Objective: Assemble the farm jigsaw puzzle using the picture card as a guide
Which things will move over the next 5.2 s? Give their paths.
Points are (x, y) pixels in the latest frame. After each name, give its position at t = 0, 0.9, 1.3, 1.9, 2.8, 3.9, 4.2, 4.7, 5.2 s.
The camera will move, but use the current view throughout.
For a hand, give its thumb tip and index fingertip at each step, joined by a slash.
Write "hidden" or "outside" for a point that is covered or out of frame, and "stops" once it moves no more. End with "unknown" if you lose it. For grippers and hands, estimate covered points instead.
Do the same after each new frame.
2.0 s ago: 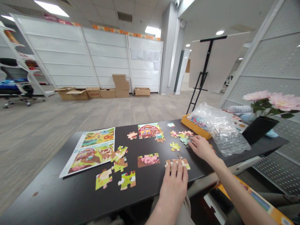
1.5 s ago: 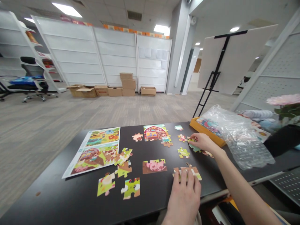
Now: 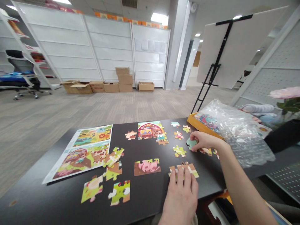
pale green puzzle piece: (191, 143) (166, 117) (166, 121) (168, 125) (168, 125) (168, 125) (169, 124) (170, 122) (170, 122)
left hand: (194, 186)/(192, 174) (195, 182)/(192, 175) (194, 179)/(191, 176) (192, 178)/(192, 174) (191, 177)/(192, 175) (192, 178)/(192, 175) (192, 179)/(191, 175) (192, 179)/(191, 174) (196, 181)/(193, 174)
right hand: (193, 150)/(192, 142) (167, 115)/(166, 115) (167, 118)/(165, 118) (169, 124)/(168, 123) (172, 129)/(168, 124) (173, 127)/(171, 125) (174, 127)/(171, 123) (177, 123)/(175, 120) (190, 129)/(190, 127)

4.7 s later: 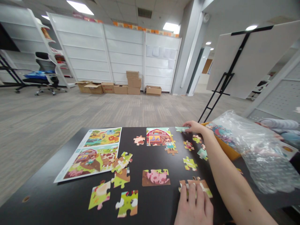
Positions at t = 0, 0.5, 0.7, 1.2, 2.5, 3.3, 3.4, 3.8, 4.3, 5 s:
teal and green puzzle piece: (202, 154) (202, 154) (202, 154) (204, 155) (180, 129) (174, 129) (173, 129) (171, 129) stops
left hand: (206, 198)/(205, 193) (210, 201)/(205, 191) (211, 202)/(205, 191) (211, 204)/(205, 191) (210, 202)/(206, 191) (208, 199)/(205, 191) (209, 200)/(206, 191) (210, 200)/(206, 193) (210, 199)/(205, 192) (208, 195)/(205, 190)
right hand: (187, 131)/(184, 127) (201, 140)/(201, 137) (208, 150)/(201, 146) (206, 160)/(200, 152) (182, 133)/(178, 131) (174, 131)/(171, 129) (176, 129)/(174, 128) (180, 132)/(179, 130) (177, 130)/(177, 131) (178, 130)/(176, 130)

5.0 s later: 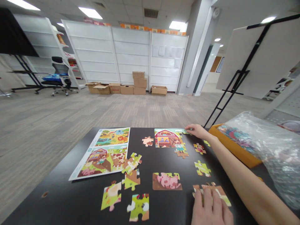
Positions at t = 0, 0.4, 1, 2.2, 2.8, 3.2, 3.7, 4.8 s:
left hand: (224, 204)/(220, 198) (224, 205)/(220, 199) (224, 203)/(221, 199) (224, 203)/(220, 198) (223, 203)/(221, 199) (224, 205)/(219, 199) (224, 203)/(221, 198) (227, 210)/(221, 198)
right hand: (187, 131)/(185, 132) (187, 131)/(185, 132) (187, 131)/(186, 132) (185, 133)/(184, 132) (188, 132)/(184, 132) (183, 132)/(179, 132) (182, 133)/(178, 132) (189, 128)/(185, 128)

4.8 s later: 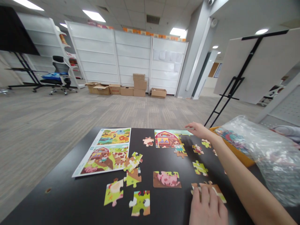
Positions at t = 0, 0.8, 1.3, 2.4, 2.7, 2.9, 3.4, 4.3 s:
green puzzle piece with fence post: (131, 164) (131, 164) (131, 163) (187, 193) (189, 196) (187, 198) (188, 199) (186, 194)
pink pig puzzle section: (167, 179) (167, 179) (167, 179) (167, 179) (166, 179) (165, 179) (163, 179) (166, 195)
left hand: (222, 207)/(217, 196) outside/(220, 196) (130, 167)/(127, 157) (188, 202)/(187, 199) (191, 206)/(189, 203) (186, 203)/(187, 194) (162, 183)/(164, 186) (167, 200)/(167, 201)
right hand: (188, 130)/(184, 130) (195, 141)/(196, 143) (196, 141)/(195, 143) (193, 142)/(192, 144) (193, 142)/(192, 144) (193, 142)/(192, 144) (193, 142)/(192, 144) (195, 203)/(190, 193)

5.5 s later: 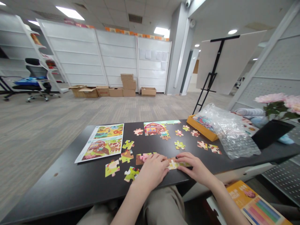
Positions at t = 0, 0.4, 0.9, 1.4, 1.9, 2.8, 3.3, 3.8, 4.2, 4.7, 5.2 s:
green puzzle piece with fence post: (172, 164) (174, 160) (170, 158) stops
white fence puzzle section: (185, 162) (184, 158) (182, 157) stops
green puzzle piece with cream chicken: (112, 168) (112, 168) (112, 168) (112, 168) (113, 170) (152, 155) (159, 152) (160, 152) (159, 152) (158, 151) (157, 148)
left hand: (168, 169)/(168, 167) (170, 164)/(172, 163) (162, 155)/(164, 152) (107, 160)/(109, 157) (108, 176)/(109, 167) (145, 160)/(148, 152) (153, 156)/(157, 149) (152, 161)/(150, 159) (153, 161)/(150, 155) (139, 166)/(141, 153) (138, 165)/(142, 154)
right hand: (179, 166)/(176, 162) (182, 161)/(178, 158) (181, 162)/(178, 152) (180, 160)/(179, 149) (181, 160)/(179, 151) (167, 159)/(164, 153) (164, 157)/(162, 151) (163, 157)/(165, 154) (164, 155)/(164, 157) (161, 158)/(156, 150) (159, 148)/(154, 145)

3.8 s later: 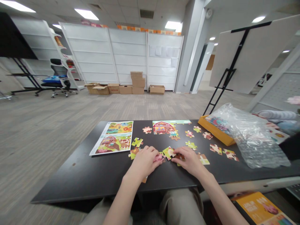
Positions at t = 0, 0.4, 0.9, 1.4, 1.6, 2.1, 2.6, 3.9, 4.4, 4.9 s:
green puzzle piece with cream chicken: (169, 153) (168, 152) (167, 151) (166, 147) (162, 143) (152, 146) stops
left hand: (161, 161)/(158, 159) (162, 161)/(158, 154) (148, 164)/(150, 152) (147, 164)/(151, 152) (148, 163)/(152, 152) (148, 161)/(149, 156) (147, 161)/(150, 155) (152, 160)/(154, 157) (153, 159)/(154, 155) (127, 147)/(130, 145)
right hand: (172, 157)/(174, 155) (173, 156)/(173, 157) (170, 159)/(165, 149) (168, 148)/(163, 144) (163, 140)/(160, 142) (150, 145)/(147, 140) (149, 147)/(150, 143) (151, 147)/(149, 146) (152, 147)/(149, 146) (155, 139)/(154, 140)

